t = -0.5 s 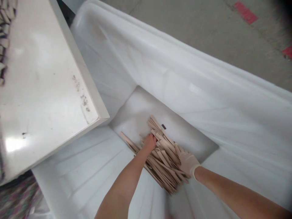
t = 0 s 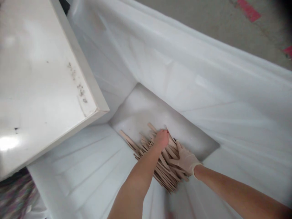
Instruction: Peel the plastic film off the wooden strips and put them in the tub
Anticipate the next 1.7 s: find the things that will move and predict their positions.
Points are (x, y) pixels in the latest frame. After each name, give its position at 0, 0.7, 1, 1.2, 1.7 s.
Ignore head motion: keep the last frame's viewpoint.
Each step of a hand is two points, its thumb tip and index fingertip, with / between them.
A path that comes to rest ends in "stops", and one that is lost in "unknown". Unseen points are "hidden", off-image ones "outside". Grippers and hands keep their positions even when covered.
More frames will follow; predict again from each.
left hand: (167, 130)/(167, 131) (160, 134)/(161, 133) (128, 131)/(125, 129) (135, 140)/(133, 140) (143, 132)/(141, 131)

